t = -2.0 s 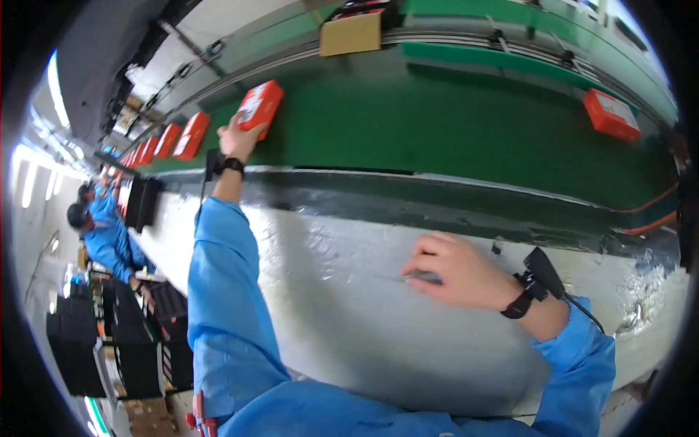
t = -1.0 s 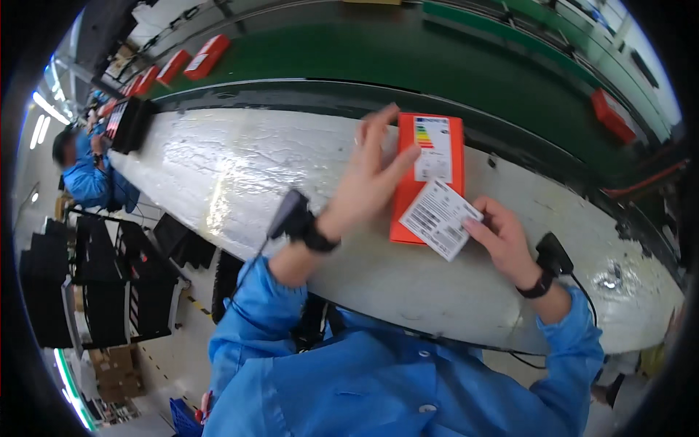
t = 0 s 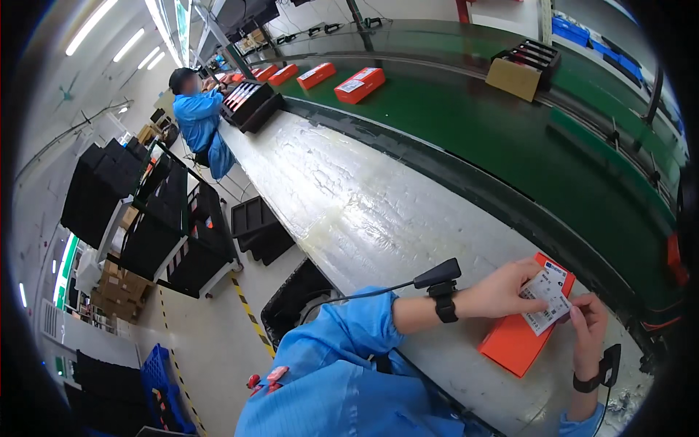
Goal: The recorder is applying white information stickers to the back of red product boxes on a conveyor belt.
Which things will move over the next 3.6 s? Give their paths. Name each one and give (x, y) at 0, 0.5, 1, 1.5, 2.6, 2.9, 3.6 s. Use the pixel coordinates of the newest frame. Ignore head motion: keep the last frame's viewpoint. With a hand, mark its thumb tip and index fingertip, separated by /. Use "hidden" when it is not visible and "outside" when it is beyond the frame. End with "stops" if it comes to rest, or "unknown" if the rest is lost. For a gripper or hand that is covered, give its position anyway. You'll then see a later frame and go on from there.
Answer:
white barcode sticker: (545, 299) (541, 307) (479, 303) (593, 324) (499, 343) (498, 346) (497, 340)
left hand: (542, 308)/(541, 292) (537, 314)/(542, 294) (523, 318)/(506, 315) (337, 295)/(325, 299) (493, 328)/(487, 327) stops
right hand: (573, 308)/(571, 308) (570, 313)/(568, 313) (535, 335)/(532, 330) (597, 336)/(598, 334) (546, 339)/(544, 350) stops

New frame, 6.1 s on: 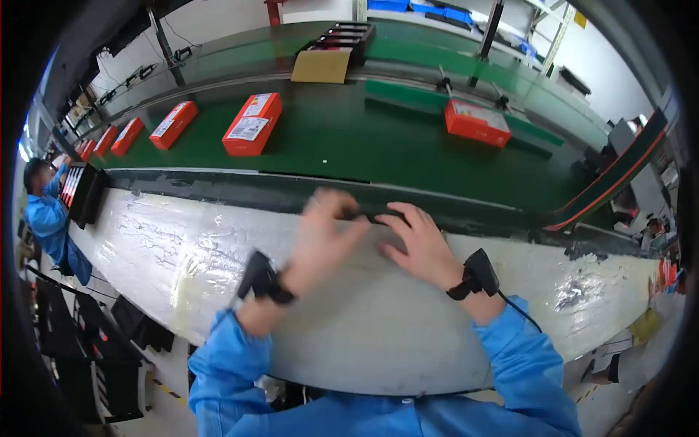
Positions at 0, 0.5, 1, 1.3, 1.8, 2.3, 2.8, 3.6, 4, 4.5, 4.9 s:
red product box: (252, 123) (266, 122) (385, 275) (411, 315) (394, 321) (394, 321) (394, 321) (398, 318) (405, 321) stops
white barcode sticker: (248, 129) (253, 126) (391, 301) (436, 342) (433, 355) (433, 365) (409, 375) (410, 344) (411, 361) stops
left hand: (365, 222)/(352, 205) (259, 145)/(242, 120) (372, 334)/(363, 288) (407, 350)/(378, 298) (411, 343)/(409, 318) (420, 351)/(419, 334) (412, 335)/(381, 344) (371, 385)/(359, 345) (379, 350)/(371, 344) (382, 353)/(373, 357) (380, 353)/(370, 357)
right hand: (386, 246)/(385, 221) (362, 267)/(365, 247) (383, 300)/(399, 290) (435, 318)/(441, 319) (433, 329)/(432, 329) (438, 337)/(433, 337) (426, 337)/(428, 332) (455, 320)/(454, 319) (444, 337)/(444, 339) (435, 341)/(443, 345) (434, 343)/(440, 346)

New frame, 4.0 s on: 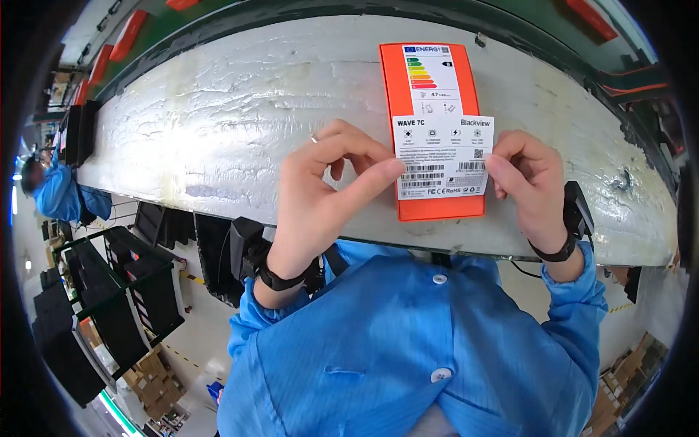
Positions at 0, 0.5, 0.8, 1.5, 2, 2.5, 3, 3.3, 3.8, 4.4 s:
red product box: (434, 129) (434, 129) (434, 129) (434, 129) (430, 125) (498, 187) hidden outside stops
red product box: outside outside outside outside outside outside outside outside outside (436, 74)
white barcode sticker: (442, 157) (442, 177) (440, 178) (446, 185) (464, 158) (568, 184) hidden hidden hidden hidden
white barcode sticker: outside outside outside outside outside outside outside outside outside (495, 100)
left hand: (394, 172)/(383, 164) (401, 180)/(388, 186) (398, 182)/(384, 188) (404, 186)/(380, 187) (407, 70)/(396, 50) (403, 180)/(391, 170) (326, 56)/(330, 62) outside outside (445, 182)/(414, 96)
right hand: (487, 162)/(487, 167) (474, 170)/(484, 178) (472, 172)/(481, 180) (471, 179)/(483, 184) (406, 215)/(414, 158) (476, 218)/(488, 144) outside (446, 115)/(446, 80) (455, 112)/(454, 87) (480, 123)/(489, 132)

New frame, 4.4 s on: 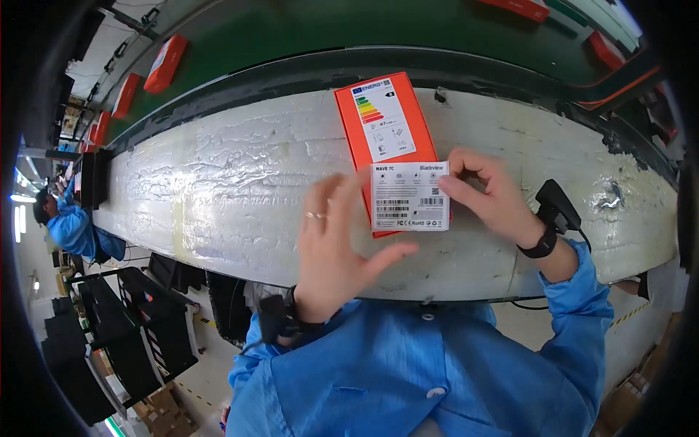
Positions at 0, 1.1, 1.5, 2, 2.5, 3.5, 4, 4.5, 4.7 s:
white barcode sticker: (410, 197) (368, 256) (342, 269) (342, 260) (493, 146) (411, 189) (411, 200) stops
left hand: (411, 244)/(373, 175) (410, 248)/(410, 221) (385, 250)/(369, 244) (385, 246)/(378, 235) (242, 284)/(241, 299) (371, 206)/(367, 196) (383, 208)/(376, 212) stops
right hand: (441, 186)/(453, 191) (420, 239)/(403, 236) (424, 220)/(412, 222) (421, 223)/(410, 219) (524, 155)/(523, 161) (455, 174)/(457, 184) (442, 185)/(452, 193) stops

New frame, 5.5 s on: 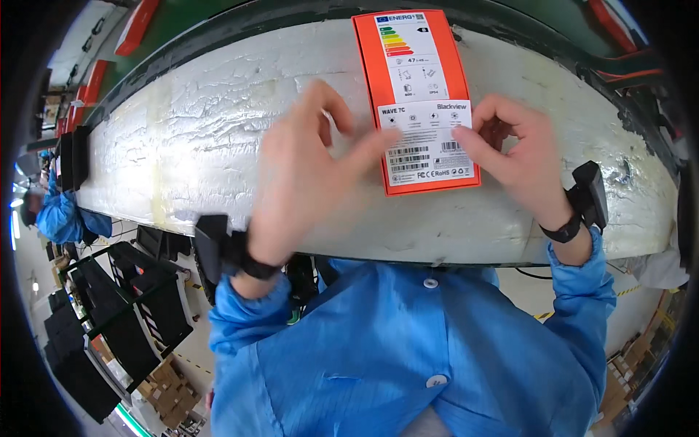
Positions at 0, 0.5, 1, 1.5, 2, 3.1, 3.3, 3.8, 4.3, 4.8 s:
red product box: (417, 102) (416, 99) (494, 145) outside stops
red product box: outside outside outside outside outside (416, 117) stops
white barcode sticker: (427, 143) (425, 141) (547, 162) outside outside hidden hidden hidden hidden hidden
white barcode sticker: hidden hidden outside outside outside (453, 173) (466, 169) (446, 186) (467, 81) (391, 164)
left hand: (383, 130)/(350, 120) (391, 43)/(377, 30) (415, 102)/(404, 104) (381, 72)/(373, 60) outside (426, 153)/(398, 119) (424, 151)/(399, 125) (435, 167)/(412, 154) (212, 254)/(205, 265) (350, 167)/(346, 157)
right hand: (457, 132)/(474, 138) (408, 194)/(407, 113) (475, 193)/(473, 114) outside (426, 80)/(424, 54) (465, 130)/(459, 127) (470, 130)/(459, 123) (469, 147)/(459, 138) (536, 90)/(541, 91) (474, 137)/(474, 138)

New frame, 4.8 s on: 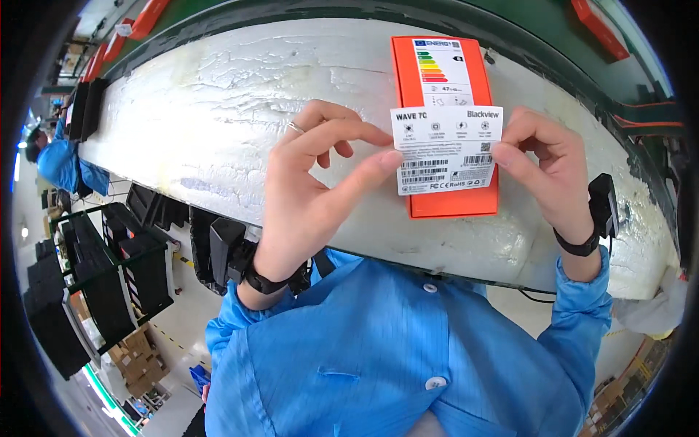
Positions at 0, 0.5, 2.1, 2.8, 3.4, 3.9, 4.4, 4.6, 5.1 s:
white barcode sticker: (447, 150) (462, 154) (463, 163) (467, 161) (465, 158) (462, 163) stops
left hand: (376, 158)/(373, 148) (404, 180)/(393, 180) (412, 182)/(397, 185) (418, 189)/(406, 190) (409, 173)/(398, 177) (402, 173)/(394, 179) (403, 174)/(394, 178) (405, 169)/(395, 173) (421, 180)/(403, 141)
right hand: (496, 152)/(495, 153) (488, 159)/(496, 169) (486, 160)/(497, 171) (490, 159)/(496, 169) (496, 159)/(501, 167) (491, 160)/(497, 168) (490, 161)/(496, 168) (498, 165)/(504, 163) (484, 175)/(494, 171)

